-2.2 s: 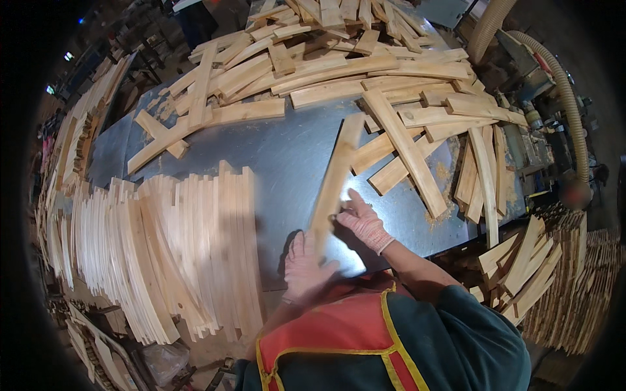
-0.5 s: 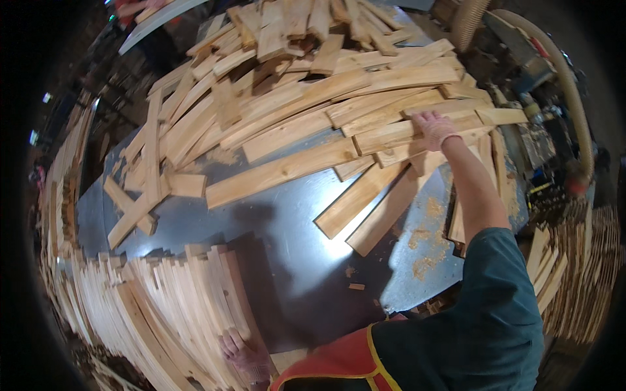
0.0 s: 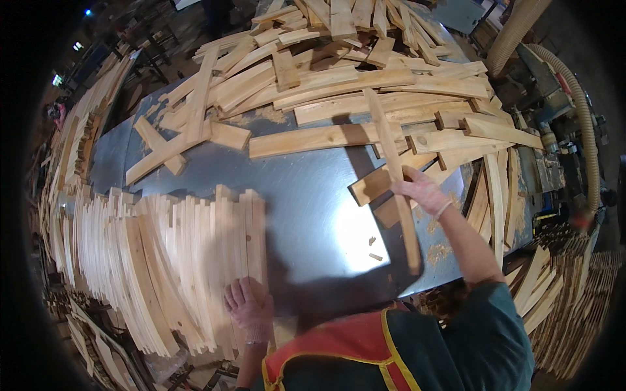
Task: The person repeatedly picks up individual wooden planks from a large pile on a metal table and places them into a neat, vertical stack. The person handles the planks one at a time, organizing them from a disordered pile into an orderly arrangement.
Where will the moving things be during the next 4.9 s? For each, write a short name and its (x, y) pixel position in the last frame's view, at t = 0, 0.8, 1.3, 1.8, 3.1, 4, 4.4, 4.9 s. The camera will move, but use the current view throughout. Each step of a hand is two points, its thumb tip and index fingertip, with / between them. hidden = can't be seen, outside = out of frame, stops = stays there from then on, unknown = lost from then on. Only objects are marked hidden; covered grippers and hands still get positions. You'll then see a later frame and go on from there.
curved wooden plank: (393, 176) (399, 79) (379, 133) (321, 216) (265, 256) (265, 256) (265, 256) hidden
broad wooden plank: hidden hidden hidden (462, 168) (387, 221) (294, 257) (293, 255) (280, 248)
pale wooden plank: hidden hidden hidden hidden (422, 140) (450, 137) (441, 154) (287, 133)
left hand: (264, 297)/(243, 280) (262, 296)/(241, 279) (261, 300)/(243, 286) (266, 293)/(245, 276) (276, 296)/(260, 278) (276, 299)/(267, 279) (312, 313)/(304, 293) (285, 317)/(278, 302)
right hand: (394, 190)/(400, 175) (407, 158)/(416, 135) (424, 158)/(418, 135) (327, 257)/(322, 247) (402, 215)/(407, 203) (440, 154)/(439, 126) (442, 169)/(426, 148) (330, 167)/(322, 128)

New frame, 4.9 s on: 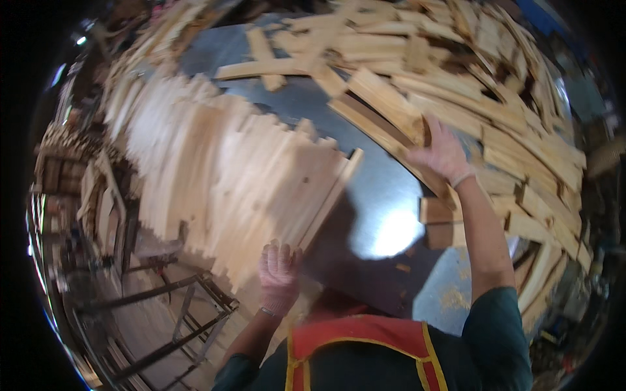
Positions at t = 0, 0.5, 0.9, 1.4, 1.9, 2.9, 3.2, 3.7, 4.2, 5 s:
long plank with a small knot: (383, 140) (413, 221) (321, 249) (358, 243) (364, 225) (369, 241) (371, 228) (328, 180) (179, 152) hidden
bundle of curved planks: hidden (299, 211) (299, 211) (328, 228) (342, 218) (345, 222) (342, 220) (307, 166) (164, 149) (174, 162)
left hand: (291, 269)/(295, 252) (299, 276)/(294, 254) (235, 273)/(225, 263) (276, 286)/(275, 288) (327, 221)/(304, 199) (303, 225)/(303, 215) (324, 227)/(304, 204) (275, 186)/(252, 158) (140, 147)/(145, 146) (260, 206)/(253, 182)
right hand: (416, 162)/(428, 124) (412, 249)/(420, 222) (315, 270)/(322, 256) (362, 229)/(375, 215) (362, 217)/(370, 204) (377, 255)/(379, 244) (349, 237)/(369, 226) (312, 194)/(328, 183) (155, 163)/(174, 152) (267, 176)/(287, 159)

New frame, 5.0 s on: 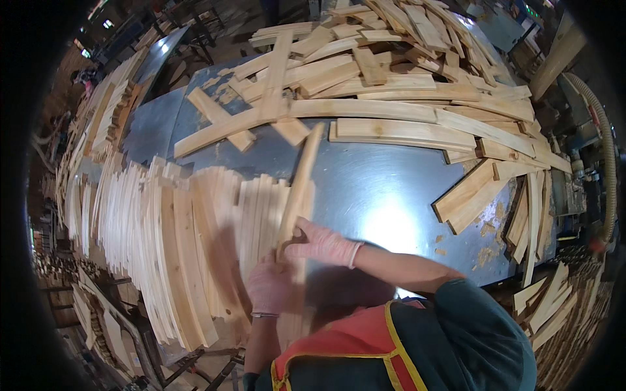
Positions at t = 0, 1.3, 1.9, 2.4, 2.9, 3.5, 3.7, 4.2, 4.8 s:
curved wooden plank: (301, 191) (253, 244) stops
curved wooden plank: hidden (430, 189) (359, 214) (342, 241) (326, 250) (318, 243) stops
plank with a large dark knot: hidden (475, 159) (407, 161) (400, 150) (400, 150) (403, 152) (397, 163) (422, 210) (333, 242)
curved wooden plank: hidden (511, 211) (511, 211) (475, 204) (413, 235) (328, 237) stops
left hand: (294, 269)/(273, 249) (320, 295)/(305, 269) (386, 252)/(361, 224) (346, 290)/(326, 261) (326, 302)/(311, 283) (323, 296)/(318, 277) (324, 295)/(320, 274) (386, 287)/(390, 275) (344, 271)/(327, 248)
right hand: (293, 238)/(299, 212) (345, 242)/(352, 230) (433, 169)/(427, 146) (465, 193)/(478, 175) (404, 234)/(410, 220) (395, 163)/(382, 147) (409, 171)/(396, 143) (446, 189)/(426, 178) (361, 269)/(356, 256)

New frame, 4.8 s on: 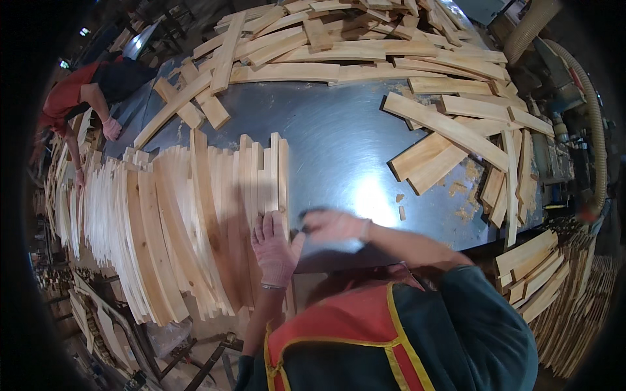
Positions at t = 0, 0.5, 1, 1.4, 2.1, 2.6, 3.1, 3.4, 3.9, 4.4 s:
curved wooden plank: (447, 130) (437, 122) (414, 129) (312, 198) (281, 206) stops
pale wooden plank: hidden hidden hidden (461, 94) (388, 93) (418, 97) (444, 179) (440, 180) (566, 262) (546, 276)
curved wooden plank: hidden hidden hidden hidden hidden hidden (496, 183) (496, 183) (496, 183) (468, 150)
left hand: (297, 238)/(276, 215) (279, 247)/(272, 226) (278, 247)/(269, 226) (286, 243)/(271, 224) (286, 242)/(285, 224) (289, 247)/(278, 223) (285, 241)/(276, 217) (280, 241)/(268, 216) (281, 241)/(269, 214) (281, 246)/(275, 223)
right hand: (313, 235)/(310, 223) (441, 145)/(440, 122) (420, 161)/(421, 136) (301, 220)/(308, 217) (409, 116)/(402, 89) (444, 165)/(426, 125) (423, 193)/(440, 170) (419, 210)/(438, 187) (545, 271)/(558, 265) (446, 179)/(461, 154)

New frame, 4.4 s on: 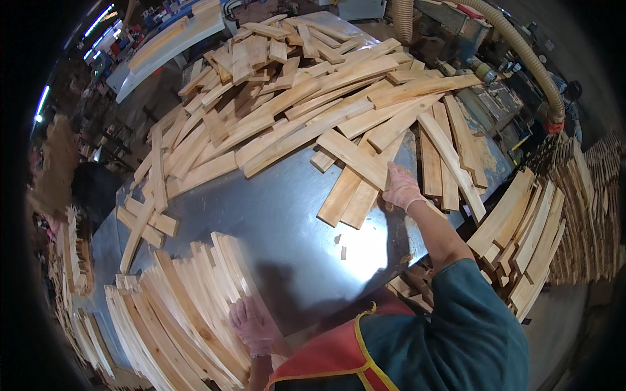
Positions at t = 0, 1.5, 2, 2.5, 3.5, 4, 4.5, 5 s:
curved wooden plank: (372, 170) (287, 160) (200, 279) (231, 287) (231, 287) hidden hidden hidden
curved wooden plank: hidden hidden (359, 177) (359, 177) (264, 274) (225, 277) stops
knotted wooden plank: hidden hidden hidden hidden (353, 176) (355, 175) (355, 178) (256, 274)
left hand: (261, 317)/(247, 300) (278, 308)/(258, 292) (246, 316)/(225, 307) (234, 328)/(205, 317) (269, 297)/(248, 285) (276, 302)/(253, 285) (274, 302)/(254, 287) (280, 303)/(256, 285)
right hand: (384, 197)/(390, 166) (318, 168)/(318, 164) (268, 287)/(261, 259) (315, 218)/(315, 202) (277, 268)/(285, 246) (343, 160)/(356, 138) (344, 170)/(355, 144) (275, 285)/(273, 277)

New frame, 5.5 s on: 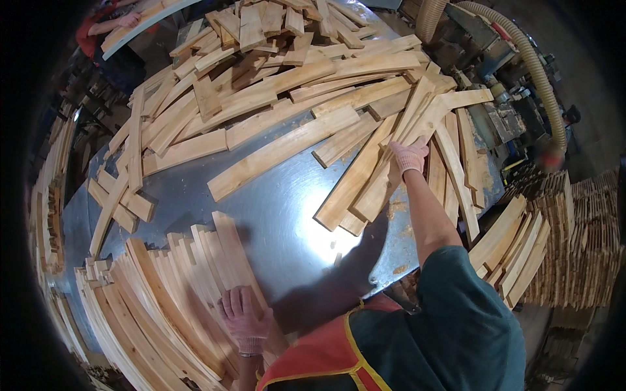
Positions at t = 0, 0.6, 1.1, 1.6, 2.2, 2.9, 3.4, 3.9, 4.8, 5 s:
curved wooden plank: (401, 161) (302, 239) (231, 270) (432, 204) (494, 229) hidden hidden hidden hidden hidden
curved wooden plank: (403, 137) (314, 244) (259, 278) (246, 269) (246, 269) (246, 269) hidden hidden hidden hidden
curved wooden plank: hidden (381, 176) (381, 176) (381, 176) (381, 176) (271, 252) (255, 296) (244, 281) (147, 302) (147, 302)
row of planks on edge: hidden hidden hidden hidden (219, 301) (219, 301) (225, 310) (216, 298) (137, 312) (136, 314)
left hand: (264, 311)/(244, 289) (299, 301)/(282, 280) (262, 326)/(263, 303) (271, 289)/(244, 268) (264, 295)/(241, 275) (273, 291)/(250, 272) (301, 309)/(274, 294) (259, 318)/(254, 307) (163, 342)/(150, 326) (163, 337)/(151, 321)
right hand: (393, 143)/(425, 135) (306, 235)/(311, 207) (263, 282)/(260, 265) (421, 223)/(441, 200) (488, 206)/(499, 194) (291, 239)/(289, 223) (281, 275)/(281, 256) (262, 289)/(271, 271) (150, 326)/(164, 300) (140, 291)/(144, 275)

